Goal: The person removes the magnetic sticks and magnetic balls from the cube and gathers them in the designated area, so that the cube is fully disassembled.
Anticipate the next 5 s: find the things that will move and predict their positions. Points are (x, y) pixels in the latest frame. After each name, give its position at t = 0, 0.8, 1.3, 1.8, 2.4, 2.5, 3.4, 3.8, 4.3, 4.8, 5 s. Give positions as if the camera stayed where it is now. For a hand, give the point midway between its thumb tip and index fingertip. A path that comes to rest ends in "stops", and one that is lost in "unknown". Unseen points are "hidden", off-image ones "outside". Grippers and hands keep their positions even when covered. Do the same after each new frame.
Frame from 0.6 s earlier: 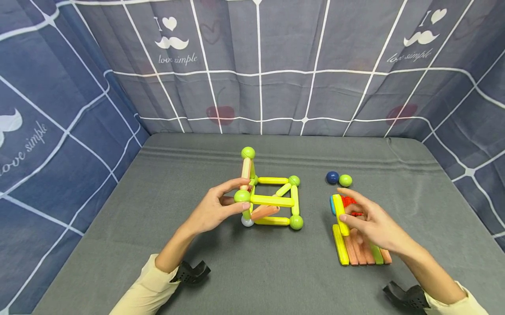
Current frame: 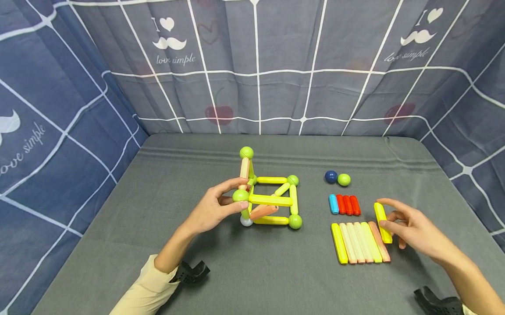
long yellow magnetic stick: (383, 222) (390, 241) (384, 237) stops
long yellow magnetic stick: (271, 200) (271, 200) (271, 200) (271, 200) (270, 201) (271, 202) (336, 197) (373, 207) (396, 215) (395, 227) (395, 230)
right hand: (378, 213) (380, 228) (371, 217) (297, 204) (276, 206) (277, 207) (343, 202) (382, 212) (405, 219) (404, 237) (401, 240)

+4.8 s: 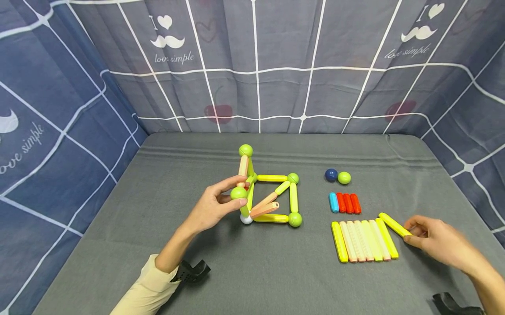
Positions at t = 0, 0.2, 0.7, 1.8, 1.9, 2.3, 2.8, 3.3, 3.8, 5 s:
long yellow magnetic stick: (395, 226) (396, 229) (394, 236) stops
long peach magnetic stick: (265, 209) (265, 209) (265, 209) (264, 210) (264, 210) (268, 212) (284, 203) (351, 212) (401, 225) (402, 235)
right hand: (405, 235) (402, 238) (397, 237) (271, 212) (273, 213) (276, 215) (290, 204) (353, 198) (395, 207) (395, 223)

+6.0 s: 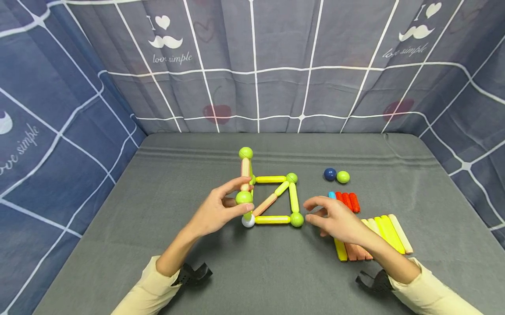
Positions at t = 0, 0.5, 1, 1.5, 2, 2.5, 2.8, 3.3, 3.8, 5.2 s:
green magnetic ball: (244, 199) (245, 205) (260, 210) (257, 212) (257, 212) (279, 209) (297, 207) (295, 205) (296, 203) (360, 186)
short red magnetic stick: hidden hidden hidden hidden hidden (264, 207) (279, 211) (278, 209) (278, 208) (340, 186)
long green magnetic stick: (247, 214) (247, 220) (260, 223) (259, 225) (259, 225) (277, 223) (290, 220) (292, 212) stops
long peach magnetic stick: (245, 173) (244, 178) (246, 186) (247, 189) (244, 191) (255, 195) (266, 202) (262, 197) stops
left hand: (250, 195) (251, 201) (255, 201) (247, 185) (242, 185) (238, 189) (244, 203) (244, 199) stops
right hand: (304, 217) (293, 223) (299, 208) (299, 208) (299, 207) (294, 187) (288, 179) (292, 199) (284, 208) (352, 187)

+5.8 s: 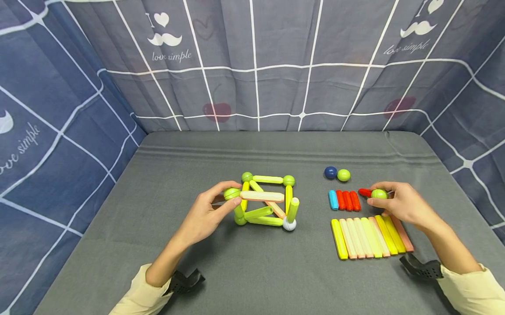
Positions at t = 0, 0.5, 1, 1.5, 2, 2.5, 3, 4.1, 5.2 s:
green magnetic ball: (379, 196) (377, 198) (376, 201) (370, 201) (369, 178) (356, 176) stops
right hand: (369, 198) (367, 199) (367, 202) (360, 200) (363, 177) (354, 174) (355, 175) (309, 203) (289, 214)

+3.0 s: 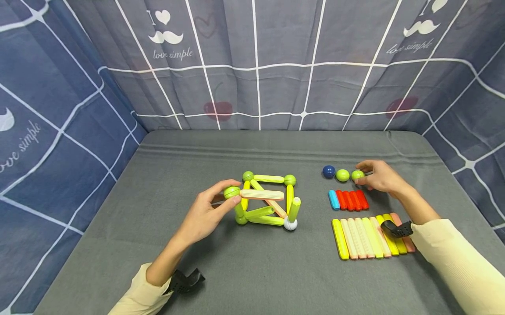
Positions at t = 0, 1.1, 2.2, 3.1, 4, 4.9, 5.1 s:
long green magnetic stick: (294, 209) (294, 209) (296, 203) (329, 208) (408, 223) (411, 232) (410, 233)
right hand: (356, 175) (311, 203) (290, 214) (326, 201) (401, 213) (406, 219) (407, 214)

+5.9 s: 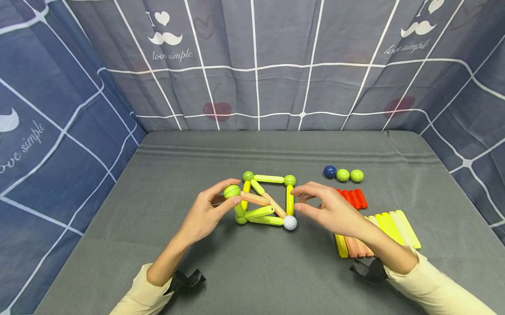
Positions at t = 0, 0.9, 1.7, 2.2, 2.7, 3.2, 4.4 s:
long peach magnetic stick: (255, 199) (253, 196) (273, 190) (286, 196) (299, 201) (344, 204) (414, 226)
right hand: (292, 204) (243, 200) (263, 187) (276, 190) (290, 196) (337, 197) (411, 217)

